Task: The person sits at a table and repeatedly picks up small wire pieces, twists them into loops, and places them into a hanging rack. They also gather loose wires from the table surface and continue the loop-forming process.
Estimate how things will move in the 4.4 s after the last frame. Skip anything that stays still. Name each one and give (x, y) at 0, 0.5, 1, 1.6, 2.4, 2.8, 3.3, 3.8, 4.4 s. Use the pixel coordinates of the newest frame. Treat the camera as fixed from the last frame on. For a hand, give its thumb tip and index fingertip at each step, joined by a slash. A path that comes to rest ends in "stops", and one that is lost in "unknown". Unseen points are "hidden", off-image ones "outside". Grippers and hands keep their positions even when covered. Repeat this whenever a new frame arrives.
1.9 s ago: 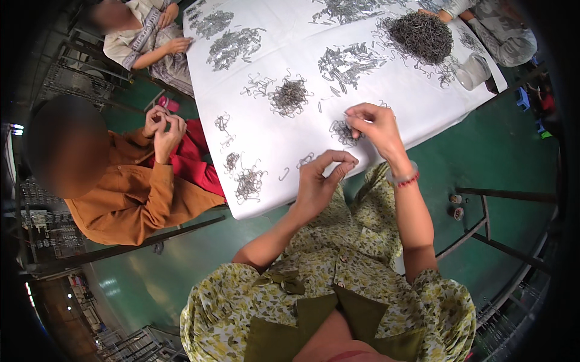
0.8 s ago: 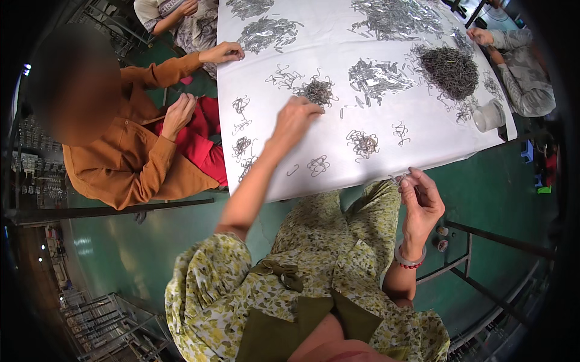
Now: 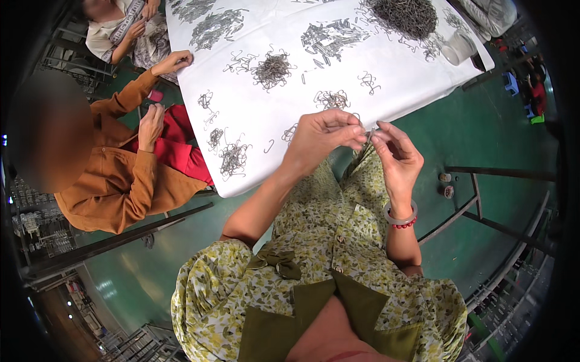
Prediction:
bunch of wire hooks and metal strips: (371, 135) (367, 132) (359, 137) (361, 130) (368, 130) (367, 132) (380, 129) (376, 133) (373, 130)
left hand: (356, 126)/(358, 123) (362, 135)/(361, 129) (352, 142)/(352, 137) (354, 137)/(351, 131) (360, 137)/(360, 131) (349, 139)/(347, 124) (271, 90)/(268, 89) (346, 120)/(349, 119) (368, 133)/(369, 129)
right hand: (375, 140)/(380, 124) (370, 140)/(377, 125) (326, 66)/(323, 64) (367, 124)/(367, 118) (372, 134)/(375, 125) (372, 134)/(374, 124) (384, 131)/(385, 125) (379, 139)/(382, 126) (376, 140)/(379, 127)

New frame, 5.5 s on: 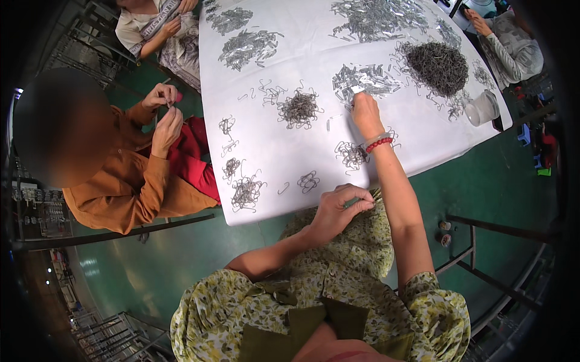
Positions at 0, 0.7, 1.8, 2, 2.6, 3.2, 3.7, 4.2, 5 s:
bunch of wire hooks and metal strips: (374, 203) (391, 196) (396, 202) (394, 202) (389, 214) (391, 206) (383, 199) (357, 202) (376, 200)
left hand: (367, 204)/(368, 199) (382, 197)/(384, 191) (294, 111)/(293, 110) (295, 101)/(294, 98) (297, 124)/(293, 122) (386, 206)/(387, 201) (375, 200)/(377, 196) (353, 201)/(355, 198) (370, 198)/(370, 194)
right hand: (356, 104)/(356, 104) (395, 201)/(397, 194) (399, 206)/(402, 197) (396, 207)/(400, 192) (388, 219)/(393, 206) (391, 212)/(396, 202) (390, 169)/(389, 166) (347, 130)/(344, 127) (388, 207)/(388, 201)

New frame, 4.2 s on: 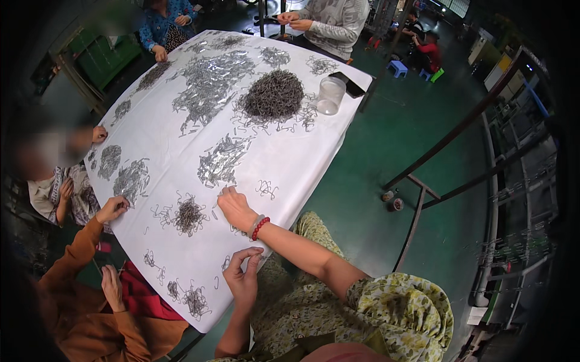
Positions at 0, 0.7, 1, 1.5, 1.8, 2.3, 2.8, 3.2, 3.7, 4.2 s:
bunch of wire hooks and metal strips: (261, 254) (267, 244) (280, 242) (285, 236) (282, 236) (281, 238) (276, 239) (274, 236) (260, 240) (260, 237)
left hand: (257, 255)/(257, 253) (265, 246)/(263, 243) (278, 250)/(269, 236) (201, 218)/(201, 216) (189, 210)/(187, 208) (255, 236)/(257, 233) (274, 241)/(274, 239) (270, 241)/(268, 238) (257, 244)/(255, 241) (260, 241)/(258, 236)
right hand: (229, 206)/(226, 205) (274, 244)/(270, 240) (285, 240)/(284, 236) (287, 237)/(284, 229) (284, 238)/(281, 230) (284, 240)/(283, 232) (281, 243)/(278, 234) (244, 188)/(242, 186) (236, 200)/(235, 197) (263, 240)/(261, 235)

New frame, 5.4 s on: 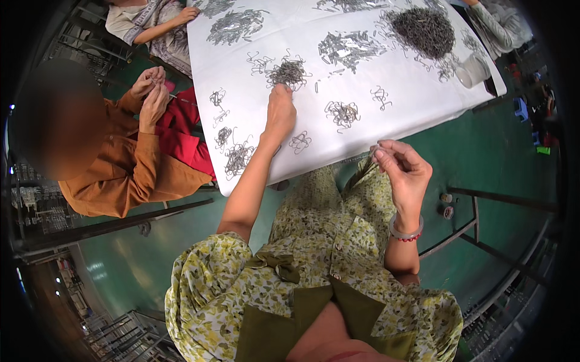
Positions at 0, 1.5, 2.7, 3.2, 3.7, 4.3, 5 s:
bunch of wire hooks and metal strips: (374, 150) (359, 146) (391, 142) (389, 144) (384, 138) (383, 146) (375, 134)
left hand: (288, 97)/(287, 92) (367, 148)/(371, 145) (325, 99)/(323, 97) (332, 102)/(330, 101) (381, 137)/(380, 132) (375, 151)/(378, 143) (364, 136)/(364, 131)
right hand: (378, 152)/(380, 142) (340, 76)/(338, 75) (392, 144)/(396, 135) (391, 148)/(395, 135) (384, 148)/(392, 131) (338, 83)/(334, 79) (388, 134)/(386, 128)

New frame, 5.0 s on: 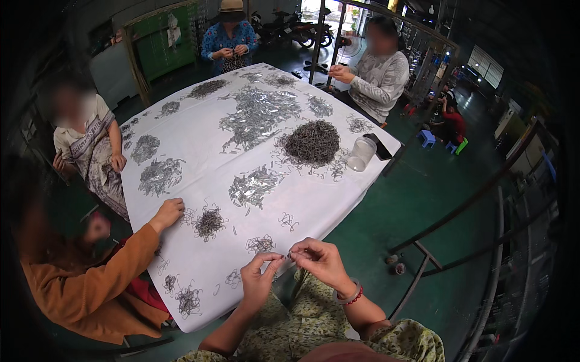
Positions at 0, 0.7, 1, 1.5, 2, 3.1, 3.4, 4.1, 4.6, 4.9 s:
bunch of wire hooks and metal strips: (285, 257) (298, 264) (296, 264) (300, 258) (299, 262) (307, 281) (306, 277) (306, 260) (310, 265) (312, 260)
left hand: (279, 261)/(278, 258) (291, 269)/(291, 263) (224, 237)/(221, 235) (218, 231)/(216, 230) (293, 268)/(293, 263) (304, 282)/(306, 278) (302, 279)/(303, 275) (302, 268)/(301, 261) (224, 222)/(224, 220) (221, 217)/(221, 215)
right hand: (294, 255)/(291, 250) (302, 261)/(303, 255) (301, 262)/(297, 258) (302, 261)/(302, 252) (300, 264)/(300, 257) (289, 187)/(285, 185) (294, 203)/(293, 199) (308, 261)/(310, 257) (311, 267)/(315, 262) (317, 260)/(318, 255)

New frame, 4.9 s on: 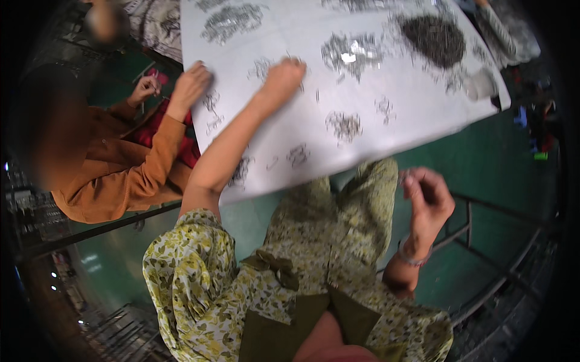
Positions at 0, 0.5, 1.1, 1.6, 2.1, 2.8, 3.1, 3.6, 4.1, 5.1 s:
bunch of wire hooks and metal strips: (404, 176) (399, 164) (401, 168) (400, 156) (397, 159) (397, 175) (398, 180) (411, 172) (414, 171) (408, 174)
left hand: (302, 74)/(303, 72) (284, 81)/(281, 77) (279, 67)/(283, 60) (392, 156)/(395, 149) (391, 157)/(395, 152) (391, 175)/(394, 170) (394, 181)/(396, 175) (402, 172)/(402, 165) (403, 182)/(403, 175) (396, 182)/(397, 171)
right hand: (410, 179)/(414, 174) (405, 166)/(408, 155) (405, 169)/(406, 158) (408, 156)/(406, 145) (401, 164)/(402, 152) (376, 73)/(372, 70) (379, 75)/(375, 71) (413, 180)/(418, 173) (417, 170)/(423, 163) (419, 172)/(422, 166)

